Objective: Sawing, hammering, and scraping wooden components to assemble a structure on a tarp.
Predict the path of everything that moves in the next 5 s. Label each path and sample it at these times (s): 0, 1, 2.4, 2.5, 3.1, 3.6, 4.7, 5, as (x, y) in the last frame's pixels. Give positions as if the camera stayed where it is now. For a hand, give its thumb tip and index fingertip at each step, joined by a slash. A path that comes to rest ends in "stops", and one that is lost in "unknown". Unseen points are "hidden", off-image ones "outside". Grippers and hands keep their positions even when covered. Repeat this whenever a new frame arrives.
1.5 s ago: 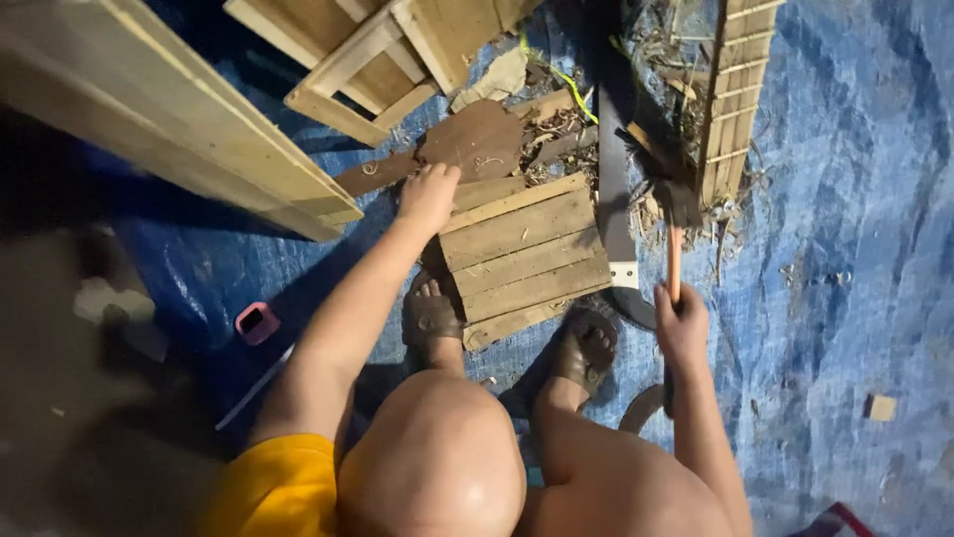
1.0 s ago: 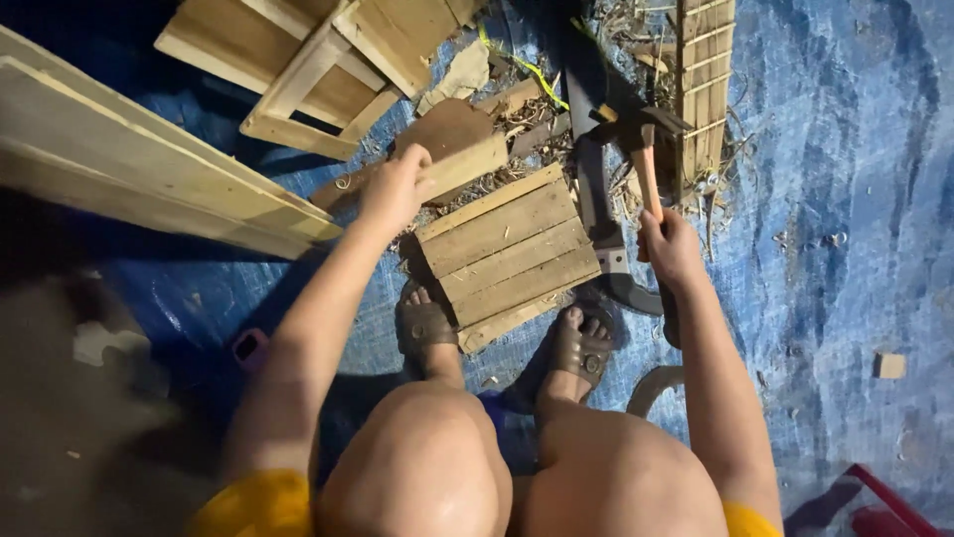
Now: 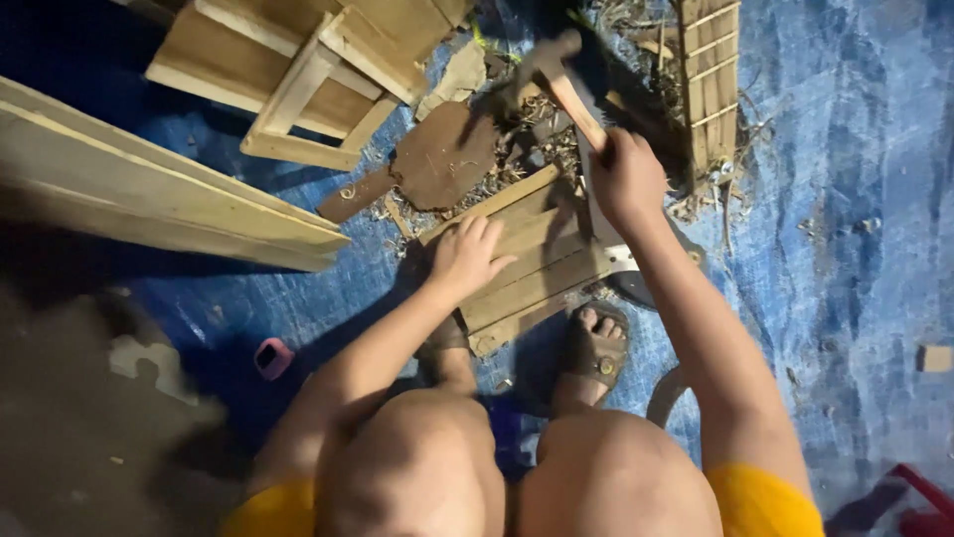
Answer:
claw hammer with wooden handle and black grip: (593, 134) (482, 112) stops
hand saw with black and white handle: (601, 206) (601, 206) (603, 227) (599, 224) (593, 210) (590, 208) (588, 217) (578, 211)
short flat wooden plank: (504, 227) (530, 222) (533, 228) (534, 227) (536, 228) (539, 227) (549, 224) (542, 223)
left hand: (510, 261)/(498, 227) (512, 255)/(513, 222) (559, 223)/(547, 174) (563, 225)/(547, 175) (571, 230)/(554, 177) (566, 232)/(554, 180) (539, 201)/(538, 170) (505, 194)/(498, 149)
right hand: (592, 161)/(605, 143) (571, 146)/(567, 139) (609, 303)/(622, 287) (610, 300)/(615, 284) (611, 277)/(604, 276) (613, 273)/(607, 272) (612, 281)/(604, 282) (600, 283)/(597, 276)

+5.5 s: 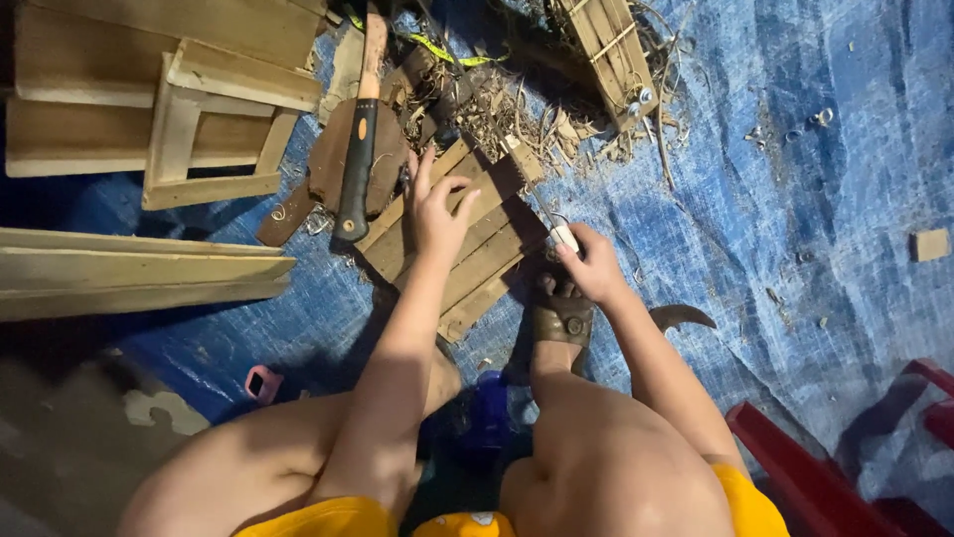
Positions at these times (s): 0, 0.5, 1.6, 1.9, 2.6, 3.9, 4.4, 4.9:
hand saw with black and white handle: (523, 172) (525, 172) (525, 170) (526, 171) (536, 151) (542, 189) (535, 177) (544, 184)
left hand: (481, 192)/(468, 187) (422, 170)/(429, 156) (503, 196)/(475, 154) (506, 194)/(484, 156) (497, 184)/(475, 156) (497, 180)/(472, 143) stops
right hand: (556, 244)/(558, 233) (557, 246)/(559, 235) (561, 245)/(561, 234) (564, 245)/(562, 234) (578, 242)/(571, 229) (596, 271)/(595, 258) (594, 258)/(588, 253) (594, 261)/(593, 253)

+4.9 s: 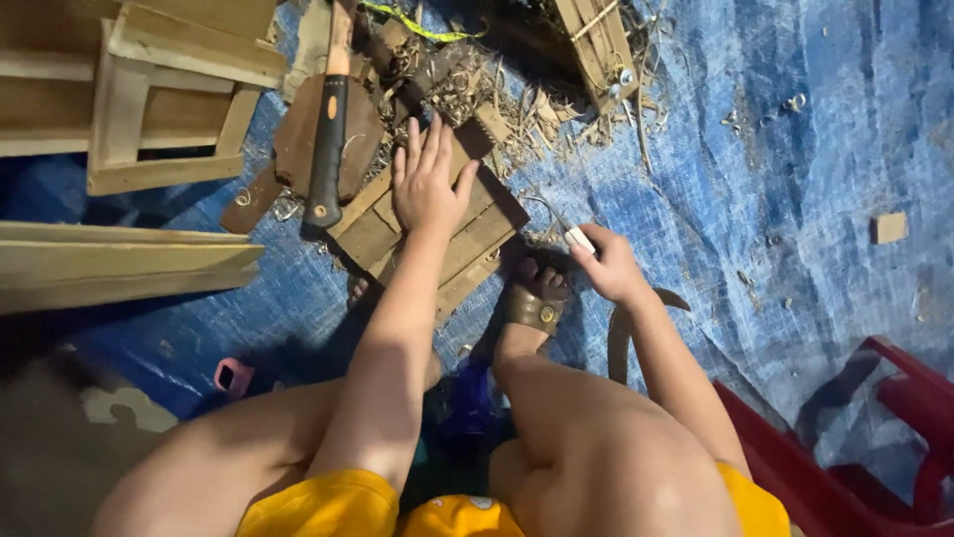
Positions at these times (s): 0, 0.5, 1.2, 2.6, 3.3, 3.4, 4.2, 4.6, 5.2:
hand saw with black and white handle: (520, 167) (514, 165) (499, 133) (531, 192) (539, 184) (536, 184) (528, 175) (525, 172) (515, 157)
right hand: (572, 246)/(571, 237) (567, 245)/(564, 238) (547, 212)/(546, 202) (587, 283)/(586, 266) (601, 263)/(597, 269) (602, 268)/(596, 262) (587, 259)/(584, 244) (583, 259)/(581, 241) (567, 245)/(565, 231)

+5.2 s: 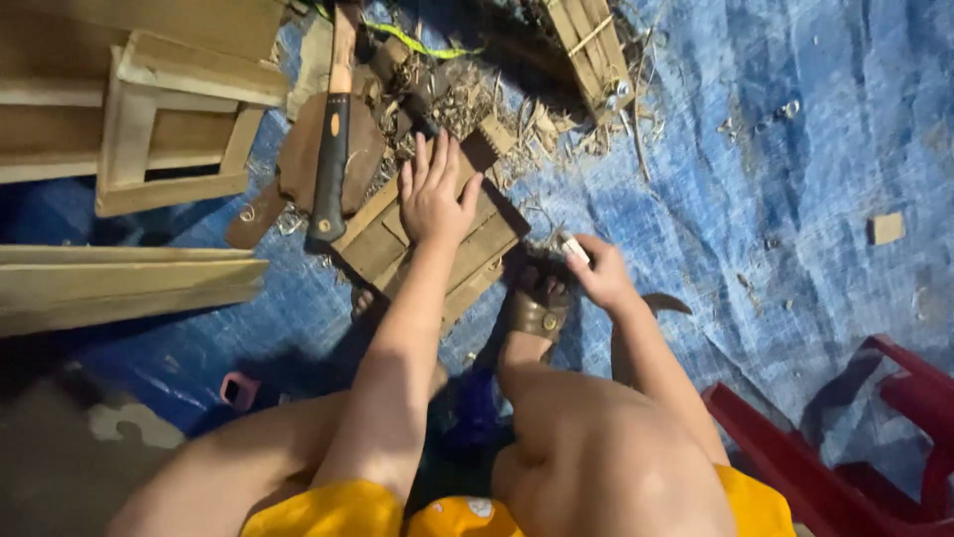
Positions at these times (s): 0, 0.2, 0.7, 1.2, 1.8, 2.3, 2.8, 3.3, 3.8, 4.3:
hand saw with black and white handle: (516, 172) (522, 182) (519, 180) (506, 170) (535, 198) (521, 181) (522, 186) (511, 173) (510, 174) (525, 193)
right hand: (568, 257)/(566, 243) (582, 265)/(579, 252) (577, 255)/(572, 244) (558, 249)/(556, 235) (595, 282)/(593, 263) (584, 267)/(583, 250) (581, 269)/(579, 252) (581, 273)/(580, 251) (580, 272)/(579, 251) (584, 273)/(579, 263)

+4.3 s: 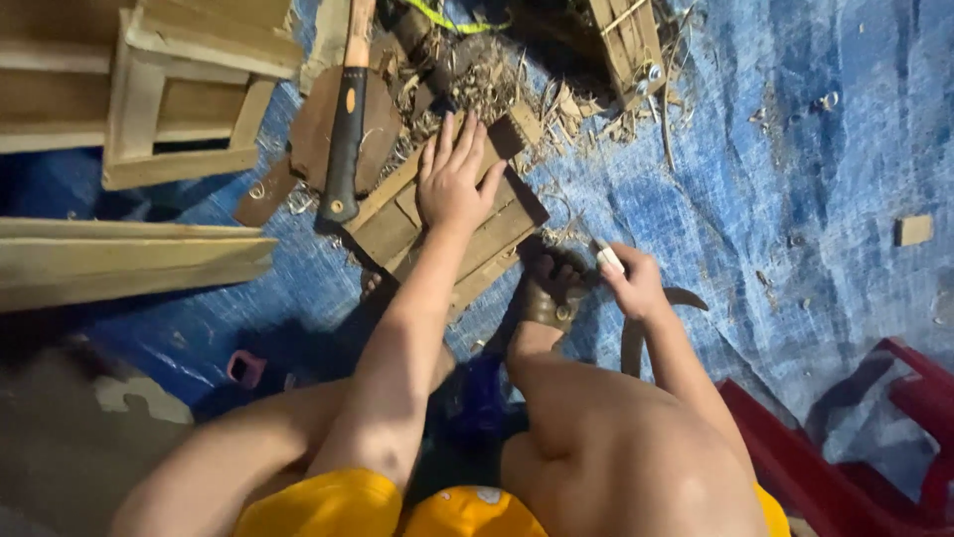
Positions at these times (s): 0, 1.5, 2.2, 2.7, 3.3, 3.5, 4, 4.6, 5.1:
hand saw with black and white handle: (547, 179) (548, 168) (551, 167) (584, 125) (562, 143) (562, 144) (557, 164) stops
right hand: (602, 265)/(597, 254) (604, 252)/(600, 242) (602, 254)/(599, 245) (628, 250)/(614, 249) (614, 251)/(607, 248) (614, 251)/(603, 245) (617, 257)/(608, 253) (613, 259)/(613, 240) (617, 255)/(614, 242)

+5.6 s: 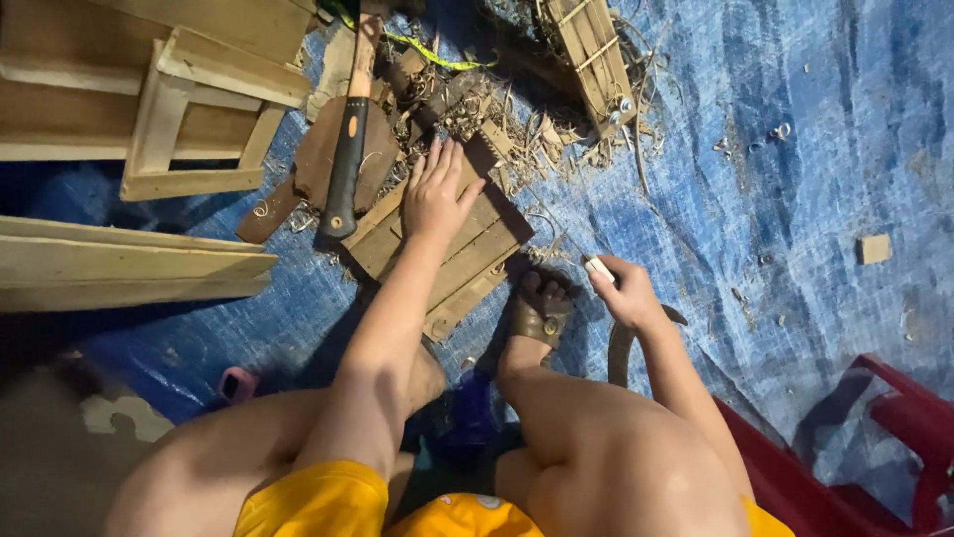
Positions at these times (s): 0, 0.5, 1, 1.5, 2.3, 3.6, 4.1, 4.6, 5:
hand saw with black and white handle: (535, 194) (562, 156) (576, 120) (543, 121) (535, 122) (538, 119) (535, 117) stops
wooden panel with pale battens: (107, 81) (107, 81) (107, 81) (107, 81) (107, 81) (87, 4) outside (113, 14) (112, 32)
left hand: (485, 179)/(460, 144) (481, 184)/(466, 147) (423, 221)/(439, 189) (285, 267)/(267, 263) (270, 252)/(261, 241) outside outside unknown
right hand: (594, 275)/(588, 265) (598, 250)/(595, 251) (578, 221)/(618, 198) (559, 226)/(593, 193) (557, 230)/(587, 193) (566, 233)/(585, 200) (563, 233)/(584, 214) (562, 232)/(582, 204) (561, 231)/(581, 198)

